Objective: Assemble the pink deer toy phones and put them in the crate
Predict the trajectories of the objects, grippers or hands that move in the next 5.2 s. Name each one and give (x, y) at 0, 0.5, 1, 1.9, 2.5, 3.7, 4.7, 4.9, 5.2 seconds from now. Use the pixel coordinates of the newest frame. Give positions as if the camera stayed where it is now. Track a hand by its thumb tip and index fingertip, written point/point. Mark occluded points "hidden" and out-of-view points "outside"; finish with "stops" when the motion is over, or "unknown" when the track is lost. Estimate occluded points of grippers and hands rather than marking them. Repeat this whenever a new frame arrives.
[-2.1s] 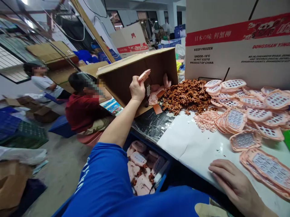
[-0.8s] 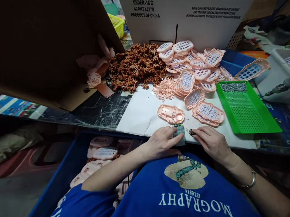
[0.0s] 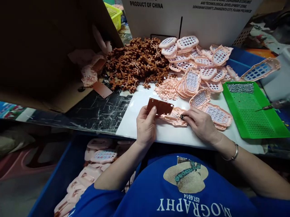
green and brown circuit board: (160, 107) (168, 109) (176, 112) (193, 107) (201, 111) (201, 115) (196, 116) (193, 116) (192, 117)
left hand: (157, 107)/(155, 107) (163, 108)/(163, 108) (174, 113)/(174, 112) (180, 116)/(185, 114) (186, 120)/(185, 121) (186, 123)/(185, 124) (184, 123)/(183, 124) (183, 126)/(181, 127) (181, 128)/(178, 131)
right hand: (185, 117)/(183, 116) (188, 119)/(185, 122) (187, 115)/(182, 105) (195, 111)/(196, 104) (201, 114)/(202, 113) (200, 117)/(204, 117) (198, 118)/(196, 106) (195, 119)/(194, 107) (194, 120)/(193, 107)

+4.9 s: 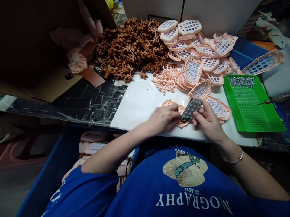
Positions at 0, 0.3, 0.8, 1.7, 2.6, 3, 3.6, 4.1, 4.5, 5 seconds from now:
pink phone back shell: (178, 112) (178, 112) (178, 112) (178, 112) (178, 112) (178, 112) (173, 121) (179, 123) stops
green and brown circuit board: (192, 109) (191, 110) (189, 112) (184, 111) (181, 111) (178, 112) (176, 117) (179, 120) stops
left hand: (180, 118)/(179, 120) (179, 121)/(175, 124) (178, 123)/(177, 125) (179, 122)/(177, 123) (178, 123)/(176, 126) (167, 124)/(169, 111) (172, 129)/(167, 102) (180, 131)/(167, 102) stops
right hand: (193, 112)/(193, 100) (192, 113)/(193, 100) (191, 113)/(189, 98) (186, 112)/(182, 102) (185, 111)/(179, 103) (183, 111)/(179, 107) (179, 112)/(174, 112) (181, 115)/(174, 114) stops

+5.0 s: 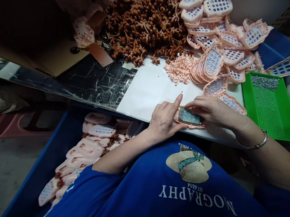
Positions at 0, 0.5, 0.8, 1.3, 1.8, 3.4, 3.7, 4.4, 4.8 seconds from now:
pink phone back shell: (189, 118) (191, 121) (193, 122) (191, 115) (200, 119) stops
green and brown circuit board: (190, 116) (190, 116) (191, 117) (191, 115) (200, 118) (201, 120) stops
left hand: (190, 128)/(182, 94) (189, 128)/(191, 115) (191, 128)/(191, 119) (186, 124)/(191, 117) (194, 125)/(199, 121) (196, 129)/(196, 128) (197, 128)/(199, 128) (198, 129)/(196, 128) (194, 128)/(197, 124)

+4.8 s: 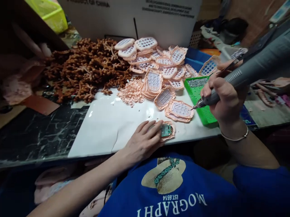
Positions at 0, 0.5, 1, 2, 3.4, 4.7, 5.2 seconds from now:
pink phone back shell: (164, 131) (165, 130) (164, 130) (168, 132) (165, 132) (145, 132) (144, 133)
green and brown circuit board: (164, 130) (164, 129) (164, 129) (167, 131) (163, 131) (145, 131) (144, 132)
grey electric screwdriver: (251, 69) (277, 57) (272, 61) (185, 116) (181, 117) hidden (223, 95)
left hand: (160, 140)/(161, 135) (157, 136)/(167, 130) (156, 137)/(166, 130) (161, 138)/(149, 115) (160, 139)/(149, 116) (134, 138)/(127, 119) (116, 83)/(117, 84)
right hand: (214, 79)/(219, 70) (234, 70)/(241, 70) (234, 71)/(239, 72) (183, 108)/(190, 91) (149, 132)/(151, 125) unknown

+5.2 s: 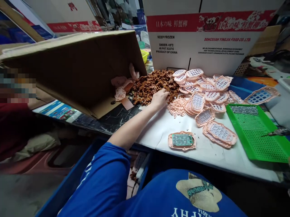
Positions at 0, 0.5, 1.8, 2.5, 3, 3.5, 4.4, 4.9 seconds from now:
pink phone back shell: (182, 140) (182, 140) (191, 142) (190, 142) (190, 142) (196, 134) (217, 128) (217, 129)
green and brown circuit board: (182, 140) (182, 140) (191, 142) (189, 142) (189, 142) hidden hidden hidden
brown plastic antlers: hidden (174, 92) (199, 138) (199, 143) (199, 145) (198, 122) (207, 121) (207, 122)
left hand: (168, 97)/(168, 97) (172, 95)/(171, 97) (193, 147)/(193, 136) (192, 147)/(191, 133) (193, 148)/(193, 132) (198, 139)/(194, 120) (200, 137)/(197, 124) (200, 137)/(196, 124)

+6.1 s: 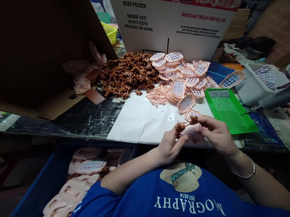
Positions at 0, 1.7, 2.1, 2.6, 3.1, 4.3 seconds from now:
pink phone back shell: (191, 130) (182, 155) (193, 157) (196, 137) (197, 136) (198, 138)
brown plastic antlers: (187, 124) (190, 134) (203, 138) (200, 119) (199, 118) (201, 120)
pink phone front shell with keypad: (192, 134) (181, 157) (193, 158) (195, 138) (196, 138) (197, 140)
grey electric screwdriver: (273, 102) (273, 102) outside outside outside (288, 94)
left hand: (186, 137)/(190, 126) (186, 141)/(188, 138) (197, 154)/(201, 145) (199, 129)/(199, 127) (203, 127)/(198, 124) (207, 129)/(199, 125)
right hand: (195, 127)/(192, 121) outside (272, 85)/(277, 79) (261, 82)/(263, 83) (274, 78)/(271, 80) (229, 114)/(226, 105)

